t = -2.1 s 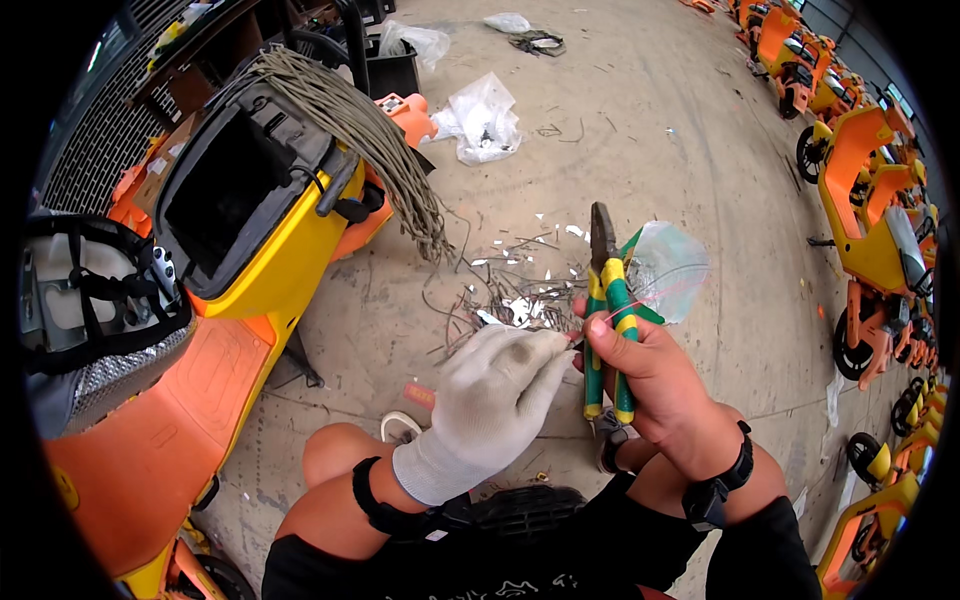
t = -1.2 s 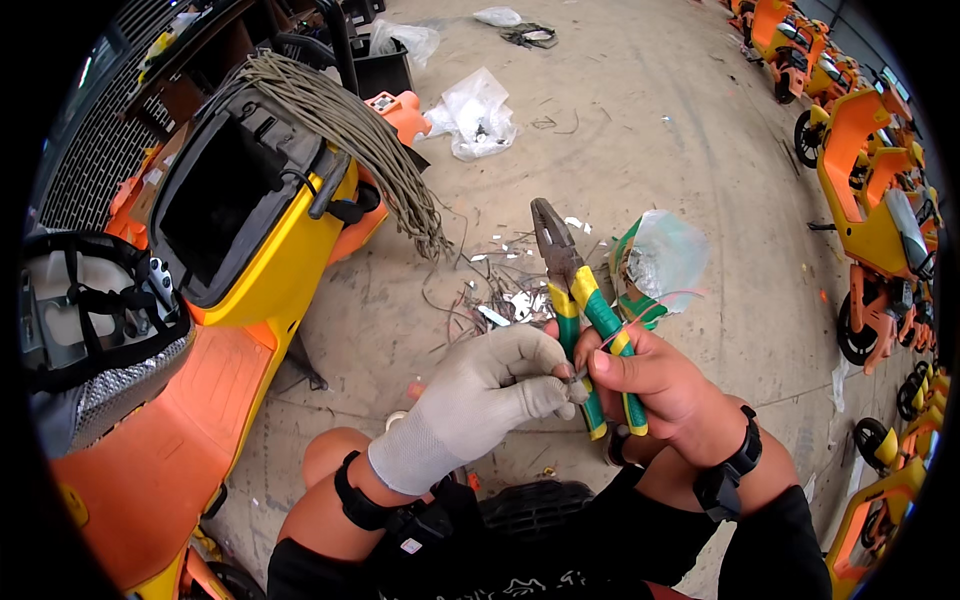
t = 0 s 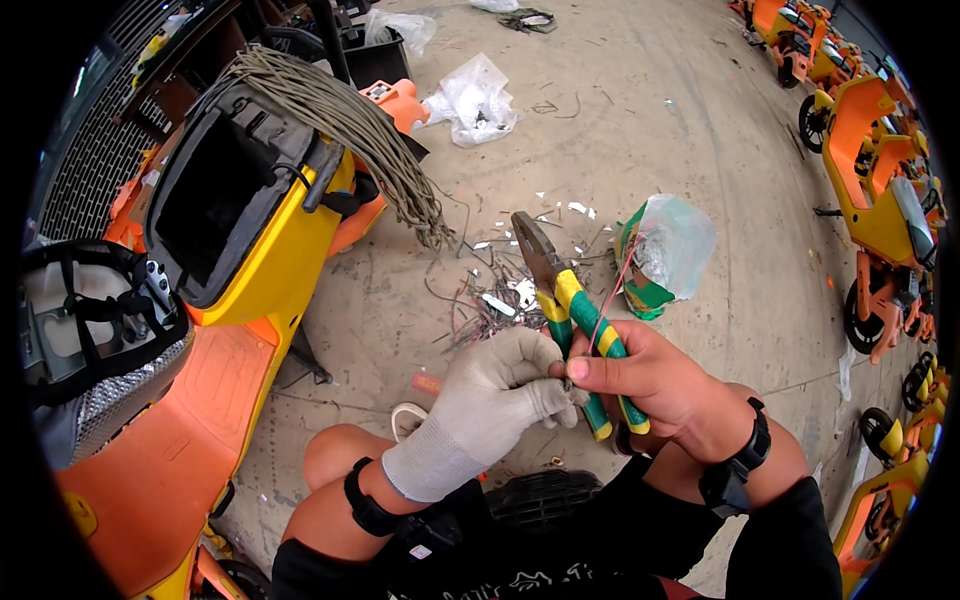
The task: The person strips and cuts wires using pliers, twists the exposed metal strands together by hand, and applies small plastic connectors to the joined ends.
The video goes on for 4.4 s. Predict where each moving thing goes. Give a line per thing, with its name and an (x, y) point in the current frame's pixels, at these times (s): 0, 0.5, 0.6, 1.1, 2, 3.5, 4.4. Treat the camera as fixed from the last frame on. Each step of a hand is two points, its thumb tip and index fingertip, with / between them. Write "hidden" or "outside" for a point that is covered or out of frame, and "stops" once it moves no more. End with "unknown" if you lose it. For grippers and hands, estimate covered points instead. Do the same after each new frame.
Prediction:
green and yellow pliers: (571, 312) (587, 299) (604, 278) (585, 296) (600, 285) (524, 423) (524, 423)
thin grey cable with red inner wires: (571, 378) (565, 344) (572, 337) (581, 363) (460, 256) (477, 314) (570, 426)
left hand: (567, 383)/(558, 373) (563, 359)/(561, 358) (561, 353)/(565, 357) (578, 383)/(588, 392) (474, 272)/(487, 271) (468, 282)/(476, 291) (545, 443)/(554, 448)
right hand: (567, 367)/(565, 372) (568, 335)/(566, 343) (577, 323)/(574, 322) (574, 332)/(559, 341) (584, 318)/(614, 333) (495, 395)/(500, 378) (581, 431)/(584, 416)

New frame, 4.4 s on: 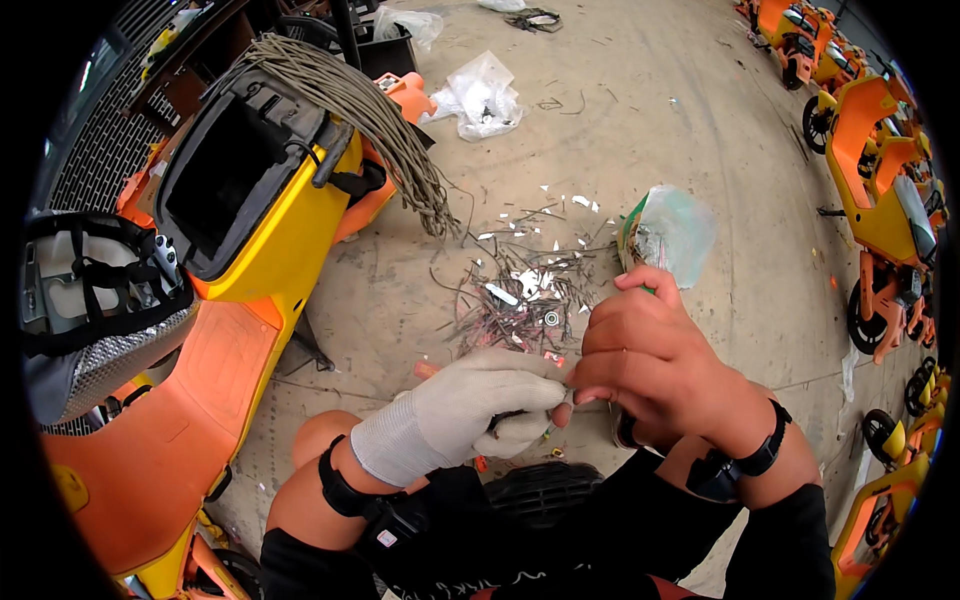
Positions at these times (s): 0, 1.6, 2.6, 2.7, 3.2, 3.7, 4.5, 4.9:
thin grey cable with red inner wires: (570, 391) (570, 357) (576, 388) (577, 391) (572, 396) (559, 398) (433, 305) (489, 309)
left hand: (544, 409)/(554, 416) (557, 370)/(555, 357) (554, 405)/(557, 393) (554, 409)/(557, 397) (545, 412)/(545, 402) (511, 416)/(516, 408) (419, 321)/(438, 322) (483, 325)/(499, 316)
right hand: (581, 397)/(584, 379) (578, 372)/(579, 353) (587, 394)/(594, 384) (588, 397)/(595, 386) (598, 397)/(604, 389) (615, 385)/(617, 379) (631, 351)/(633, 343) (593, 313)/(600, 279)

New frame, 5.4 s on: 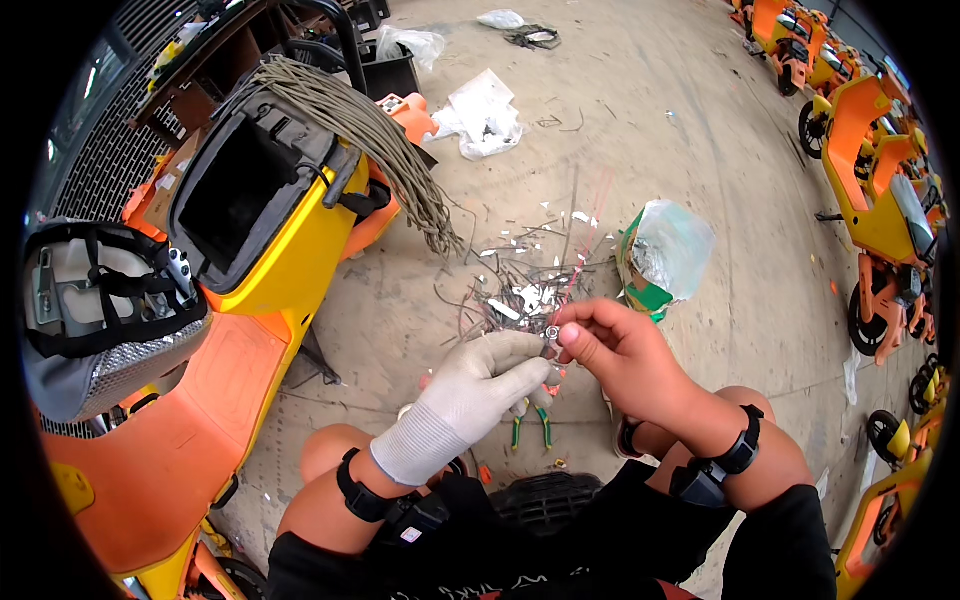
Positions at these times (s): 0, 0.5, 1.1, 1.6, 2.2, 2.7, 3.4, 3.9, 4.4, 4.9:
thin grey cable with red inner wires: (554, 342) (562, 342) (556, 341) (555, 342) (556, 347) (556, 344) (561, 341) (578, 333) (583, 335) (594, 314)
left hand: (545, 365)/(550, 358) (549, 370)/(558, 364) (544, 362)/(552, 355) (550, 364)/(553, 357) (547, 363)/(558, 361) (549, 362)/(558, 363) (554, 372)/(559, 368) (550, 378)/(555, 370) stops
right hand: (561, 337)/(552, 326) (575, 323)/(564, 326) (570, 328)/(561, 331) (556, 344)/(558, 344) (564, 339)/(557, 352) (564, 343)/(554, 344) (566, 334)/(561, 340) (592, 300)/(577, 319) (597, 297)/(576, 323) (611, 266)/(586, 279)

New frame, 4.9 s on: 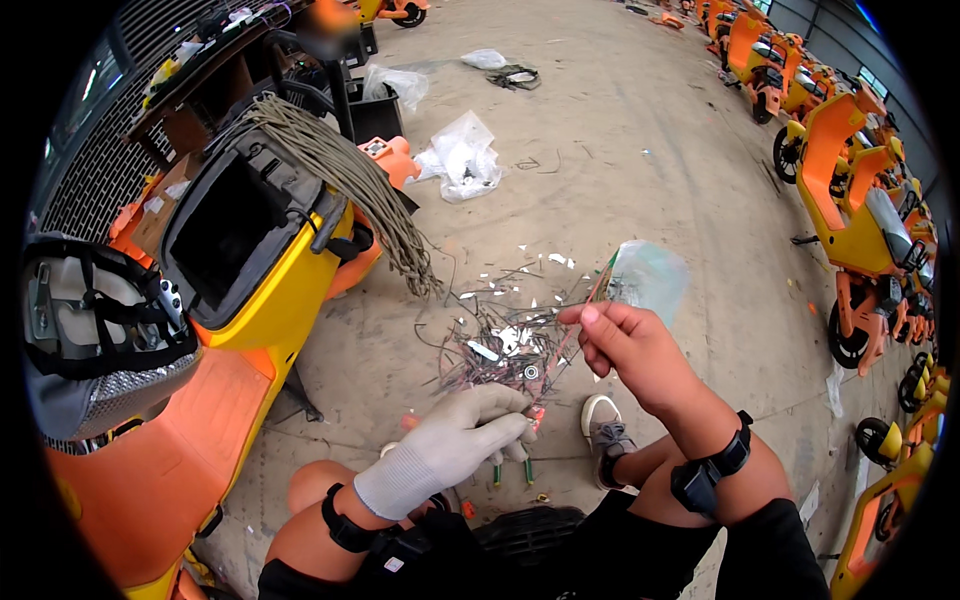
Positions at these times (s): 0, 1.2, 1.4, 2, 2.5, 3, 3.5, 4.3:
thin grey cable with red inner wires: (567, 355) (538, 326) (522, 347) (515, 328) (430, 369) (431, 392) (454, 383) (451, 376)
left hand: (523, 420)/(530, 413) (481, 308)/(496, 309) (520, 305)/(539, 302) (516, 340)/(518, 329) (425, 350)/(443, 345) (433, 379)/(451, 374) (454, 367)/(474, 365) (448, 350)/(469, 349)
right hand: (582, 312)/(560, 324) (578, 319)/(579, 328) (526, 382)/(532, 374) (493, 372)/(489, 367) (420, 395)/(426, 397) (436, 430)/(459, 422) (461, 418)/(467, 415) (452, 408)/(473, 399)

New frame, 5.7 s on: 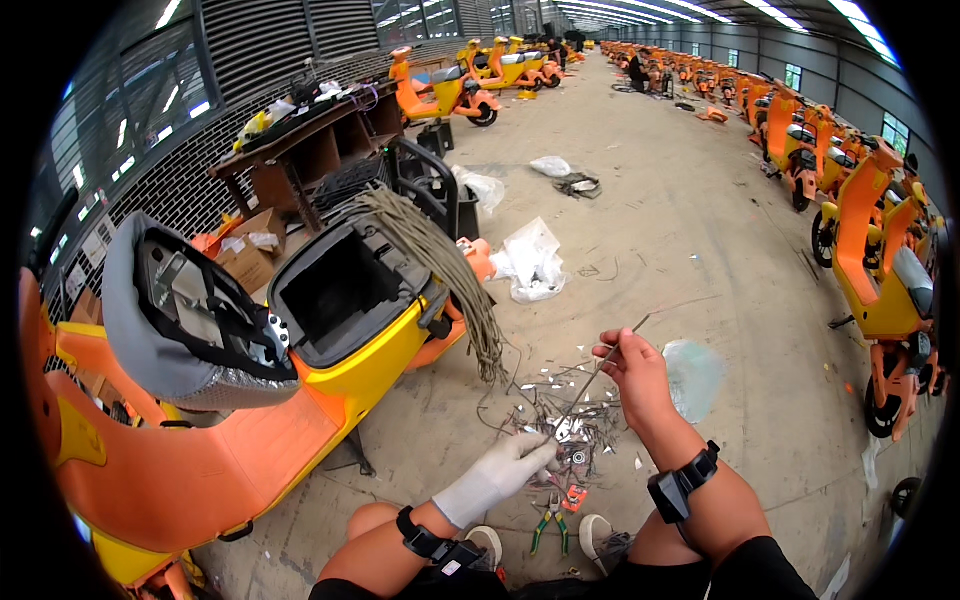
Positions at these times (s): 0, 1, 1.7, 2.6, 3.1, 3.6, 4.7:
thin grey cable with red inner wires: (581, 393) (645, 384) (625, 390) (620, 385) (624, 378) (628, 391) (552, 393)
left hand: (555, 449)/(556, 461) (503, 476)/(500, 472) (534, 438)/(535, 442) (553, 473)/(546, 466) (550, 472)/(544, 466) (534, 472)/(526, 462) (540, 430)/(536, 403)
right hand: (626, 331)/(606, 337) (718, 314)/(708, 309) (671, 331)/(666, 332) (650, 319)/(636, 316) (655, 313)/(642, 308) (674, 322)/(664, 319) (564, 373)/(554, 381)

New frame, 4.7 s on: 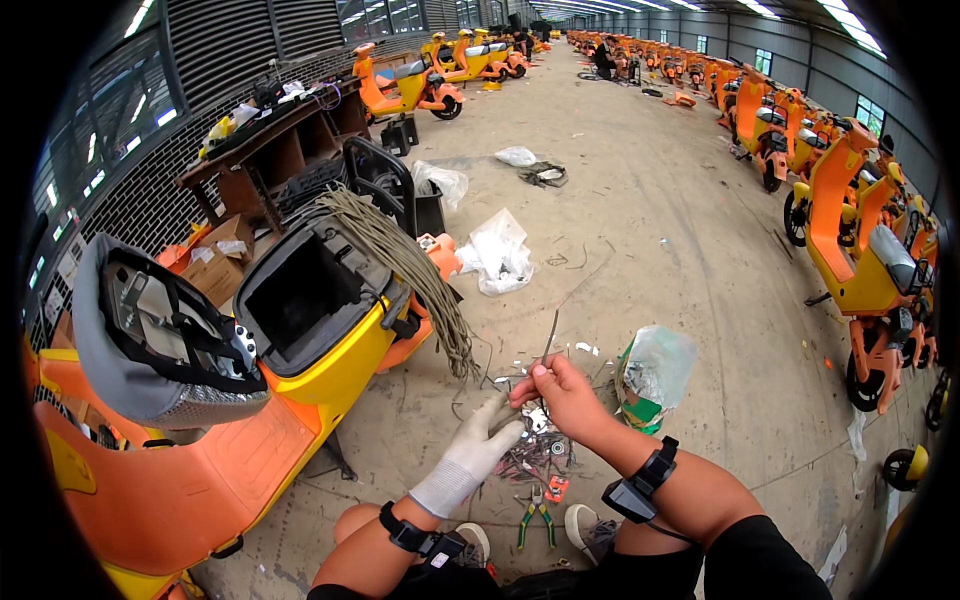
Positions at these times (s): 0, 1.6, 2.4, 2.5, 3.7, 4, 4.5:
left hand: (515, 425)/(510, 398) (517, 427)/(525, 429) (519, 430)/(525, 430) (519, 430)/(525, 430) (517, 422)/(521, 422) (515, 416)/(522, 415) (506, 411)/(509, 406)

